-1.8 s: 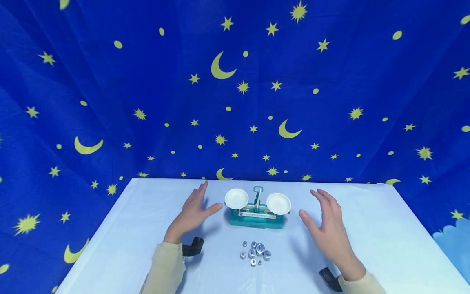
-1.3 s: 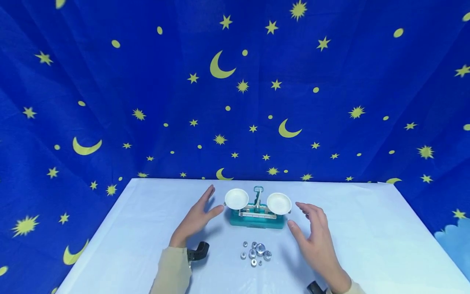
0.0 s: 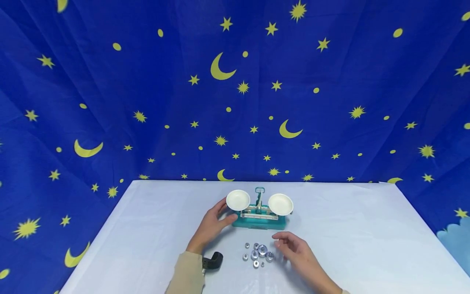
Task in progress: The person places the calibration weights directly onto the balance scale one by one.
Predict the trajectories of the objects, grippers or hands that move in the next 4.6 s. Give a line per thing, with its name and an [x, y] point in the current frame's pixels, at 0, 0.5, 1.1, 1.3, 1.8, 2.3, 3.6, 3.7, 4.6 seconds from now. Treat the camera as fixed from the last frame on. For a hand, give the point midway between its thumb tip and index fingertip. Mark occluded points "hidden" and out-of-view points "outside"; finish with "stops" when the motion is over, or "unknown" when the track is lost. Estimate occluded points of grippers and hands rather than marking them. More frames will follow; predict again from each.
medium silver calibration weight: [269, 256] [269, 256] [269, 256] [269, 256] [270, 256] [270, 257] [271, 231] [272, 228] [274, 210]
right hand: [273, 240] [267, 253] [266, 258] [267, 258] [267, 258] [267, 255] [268, 230] [269, 227] [272, 209]

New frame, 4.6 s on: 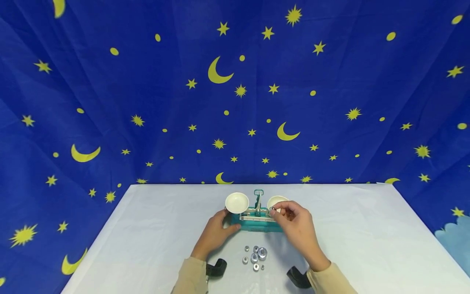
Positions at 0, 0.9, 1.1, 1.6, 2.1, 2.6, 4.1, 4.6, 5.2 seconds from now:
medium silver calibration weight: [272, 212] [279, 202] stops
right hand: [271, 211] [277, 201] [278, 200] [279, 200] [278, 200] [278, 198] [266, 213] [258, 223] [252, 235]

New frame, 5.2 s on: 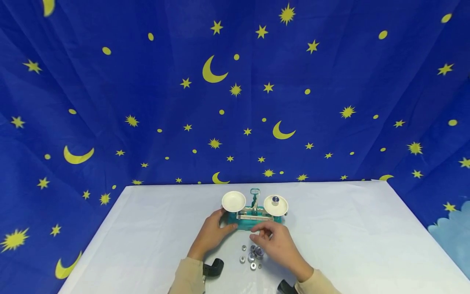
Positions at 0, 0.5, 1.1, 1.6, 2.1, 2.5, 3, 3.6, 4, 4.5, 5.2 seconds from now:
small silver calibration weight: [253, 248] [253, 248] [253, 248] [253, 248] [253, 248] [253, 247] [251, 245] [253, 238] [256, 235] [261, 227] [271, 215]
right hand: [249, 234] [247, 241] [249, 246] [251, 249] [251, 251] [253, 251] [252, 246] [253, 239] [256, 235] [260, 228] [270, 216]

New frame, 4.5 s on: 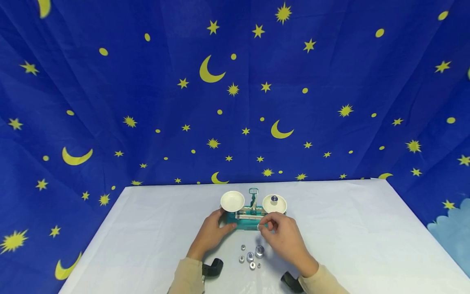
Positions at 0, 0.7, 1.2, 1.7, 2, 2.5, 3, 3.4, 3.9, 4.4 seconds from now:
small silver calibration weight: [259, 226] [269, 215] [273, 209] [276, 204] [276, 204] [280, 204] stops
right hand: [259, 228] [268, 215] [273, 209] [275, 206] [276, 204] stops

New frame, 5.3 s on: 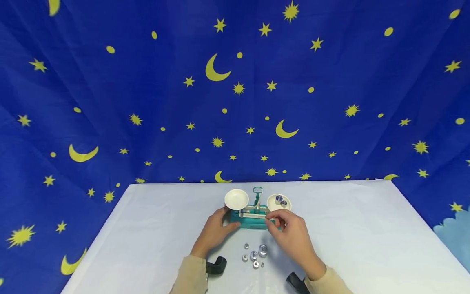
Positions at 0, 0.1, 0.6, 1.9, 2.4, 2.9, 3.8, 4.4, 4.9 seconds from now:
right hand: [265, 222] [261, 227] [255, 242] [248, 257] [248, 257] [249, 258] [251, 256] [252, 253] [254, 251]

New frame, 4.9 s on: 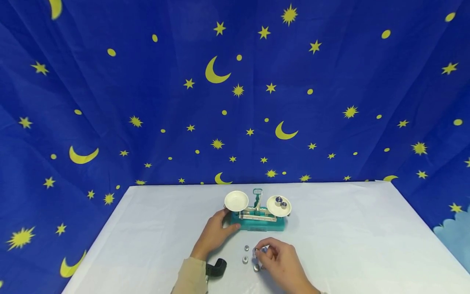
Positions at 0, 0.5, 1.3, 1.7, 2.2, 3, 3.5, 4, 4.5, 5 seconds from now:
medium silver calibration weight: [256, 252] [260, 246] [266, 233] [269, 225] [271, 217] [276, 211] [279, 208] stops
right hand: [254, 252] [258, 245] [264, 233] [267, 224] [269, 216] [275, 210] [278, 208] stops

